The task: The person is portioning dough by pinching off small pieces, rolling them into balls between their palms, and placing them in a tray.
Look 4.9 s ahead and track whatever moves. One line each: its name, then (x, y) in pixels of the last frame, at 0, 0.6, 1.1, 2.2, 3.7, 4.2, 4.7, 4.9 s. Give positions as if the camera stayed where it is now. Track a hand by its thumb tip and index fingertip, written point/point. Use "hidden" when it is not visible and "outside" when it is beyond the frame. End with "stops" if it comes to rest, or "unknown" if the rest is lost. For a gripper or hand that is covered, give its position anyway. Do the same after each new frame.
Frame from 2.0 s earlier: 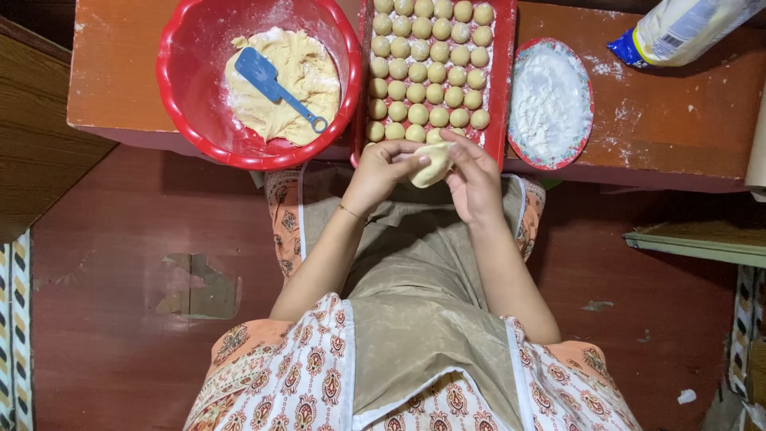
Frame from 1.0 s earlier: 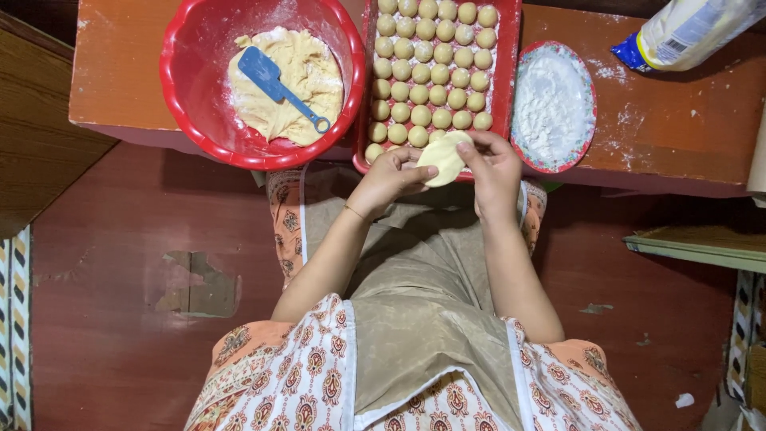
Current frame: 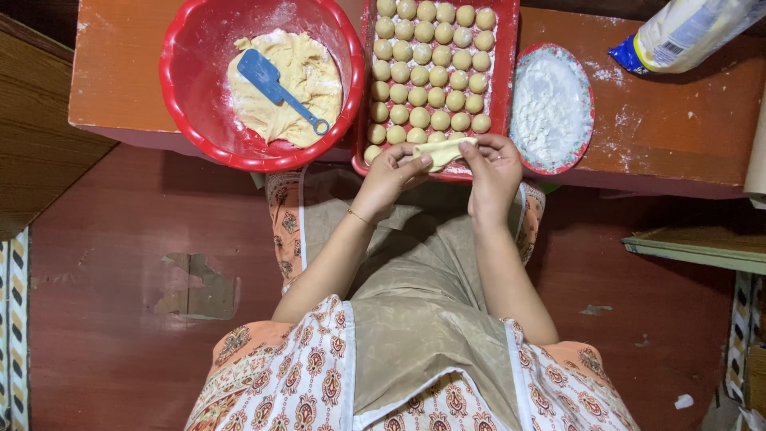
small dough ball: (443, 151) (428, 147) (423, 142) (443, 141) (425, 150) (427, 149) (417, 147) (431, 160)
left hand: (428, 156)/(425, 149) (429, 154)/(423, 142) (424, 146)/(415, 138) (437, 155)/(426, 136) (423, 152)/(420, 136) (428, 156)/(423, 131) (424, 152)/(420, 128) (430, 149)/(438, 134)
right hand: (463, 142)/(481, 138) (442, 155)/(449, 141) (428, 165)/(432, 147) (451, 151)/(460, 147) (426, 166)/(441, 142) (433, 159)/(441, 138) (428, 163)/(428, 151) (456, 141)/(455, 119)

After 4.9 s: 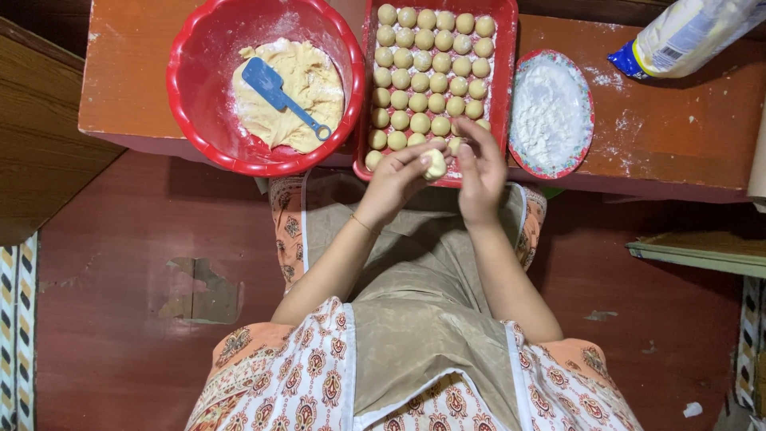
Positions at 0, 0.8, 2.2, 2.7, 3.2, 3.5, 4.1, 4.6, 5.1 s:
small dough ball: (433, 164) (427, 182) (431, 199) (442, 190) (441, 191) (453, 190) (438, 199) (466, 204) (453, 194)
left hand: (432, 153)/(440, 138) (426, 139)/(433, 128) (392, 159)/(400, 98) (416, 161)/(435, 113) (392, 159)/(422, 92) (410, 173)/(441, 110) (410, 162)/(424, 98) (447, 208)/(464, 126) (422, 190)/(447, 109)
right hand: (458, 145)/(456, 123) (436, 161)/(434, 109) (454, 176)/(443, 133) (451, 162)/(451, 121) (451, 165)/(446, 127) (447, 174)/(442, 131) (450, 182)/(443, 129) (513, 172)/(508, 106) (457, 157)/(474, 114)

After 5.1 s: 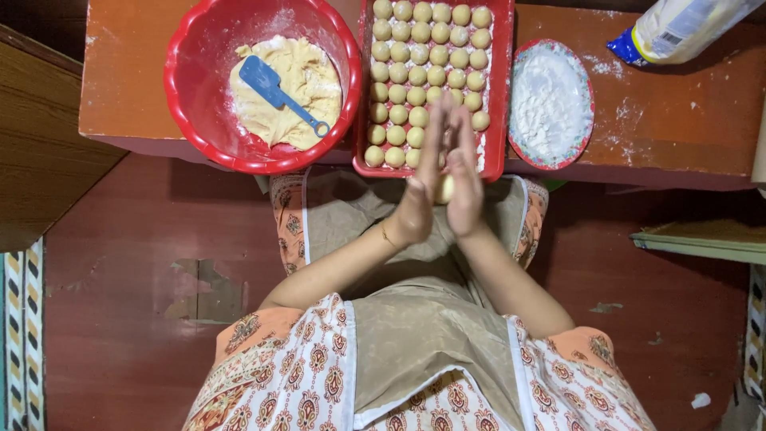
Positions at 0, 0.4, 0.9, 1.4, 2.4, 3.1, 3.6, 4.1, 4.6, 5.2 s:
small dough ball: (446, 188) (445, 182) (439, 189) (437, 184) (416, 170) (429, 178) (440, 185) (439, 181) (444, 173) (487, 138)
left hand: (413, 184)/(439, 102) (406, 162)/(437, 97) (416, 135)/(447, 96) (449, 154)/(468, 123) (401, 123)/(440, 100) (398, 122)/(466, 114) (405, 132)/(469, 136) (401, 129)/(459, 126) (395, 127)/(440, 122) (376, 133)/(417, 121)
right hand: (451, 151)/(467, 107) (457, 148)/(464, 107) (466, 164)/(472, 107) (460, 189)/(467, 110) (444, 200)/(443, 189) (419, 196)/(435, 154) (434, 208)/(439, 165) (442, 200)/(440, 166) (441, 194)/(443, 162) (482, 150)/(488, 132)

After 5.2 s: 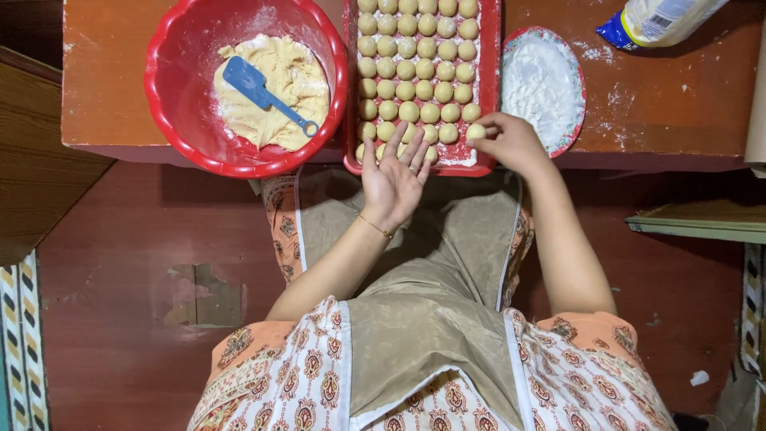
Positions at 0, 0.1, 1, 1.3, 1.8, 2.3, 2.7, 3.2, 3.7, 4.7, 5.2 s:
small dough ball: (475, 133) (472, 134) (469, 133) (467, 132) (466, 133) (455, 114) stops
blue spatula: (262, 93) (262, 93) (262, 93) (262, 93) (262, 93) (262, 93) (262, 93) (262, 93) (262, 93) (251, 46) (254, 49)
left hand: (362, 133)/(403, 119) (362, 133)/(403, 119) (365, 136)/(402, 126) (367, 135)/(402, 125) (368, 135)/(401, 127) (404, 142)/(405, 127) (396, 131)/(402, 136) (311, 128)/(306, 99) (215, 124)/(193, 97) (295, 118)/(262, 123) (277, 118)/(265, 113)
right hand: (471, 146)/(476, 127) (469, 149)/(473, 129) (467, 144)/(474, 126) (468, 146)/(472, 123) (469, 145)/(472, 121) (480, 123)/(479, 118) (466, 124)/(462, 117) (416, 148)/(418, 144) (298, 112)/(298, 107) (283, 78)/(300, 86) (286, 79)/(303, 87)

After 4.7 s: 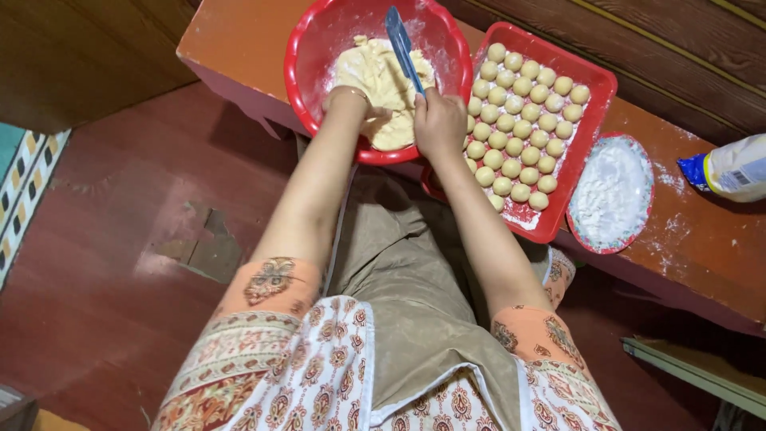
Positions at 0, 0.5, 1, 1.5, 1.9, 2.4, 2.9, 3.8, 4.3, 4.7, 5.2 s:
blue spatula: (406, 59) (405, 62) (404, 69) (411, 68) (410, 68) (413, 66) (408, 73) (387, 97) (391, 110) stops
left hand: (390, 129)/(354, 118) (373, 121)/(362, 111) (381, 124)/(359, 118) (379, 140)/(362, 116) (379, 119)/(372, 118) (375, 132)/(363, 78) (378, 129)/(349, 134) (379, 136)/(360, 126) (366, 124)/(352, 109) (362, 115)/(353, 112) (360, 134)/(355, 113)
right hand: (416, 97)/(425, 109) (417, 99)/(425, 111) (416, 104)/(424, 116) (421, 101)/(426, 95) (423, 105)/(426, 98) (430, 103)/(431, 92) (425, 105)/(427, 102) (415, 111)/(413, 111) (416, 116)/(415, 113) stops

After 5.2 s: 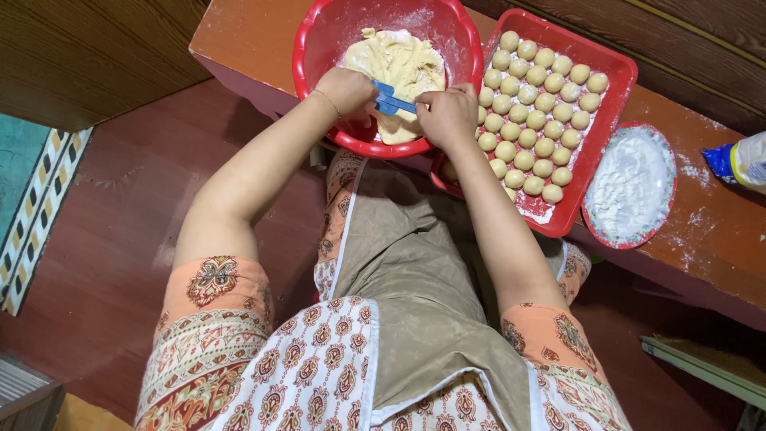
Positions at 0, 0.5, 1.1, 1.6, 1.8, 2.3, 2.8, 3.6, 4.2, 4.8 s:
blue spatula: (394, 102) (395, 102) (392, 104) (391, 110) (390, 110) (393, 101) (389, 121) (393, 107) stops
small lump of dough: hidden hidden hidden hidden hidden (355, 92) (351, 70) (481, 138) (518, 215) (532, 224)
left hand: (363, 123)/(358, 102) (371, 94)/(363, 91) (371, 94)/(364, 87) (363, 103)/(369, 78) (361, 111)/(373, 66) (356, 92)/(369, 41) (354, 67)/(352, 37) (481, 164)/(495, 117) (518, 208)/(506, 193) (547, 209)/(567, 213)
right hand: (422, 103)/(422, 102) (422, 104)/(422, 103) (422, 106)/(419, 103) (420, 108)/(417, 107) (420, 107)/(417, 107) (423, 101)/(422, 101) (413, 114)/(418, 115) (485, 145)/(489, 137) (516, 216)/(530, 210) (585, 241)/(610, 230)

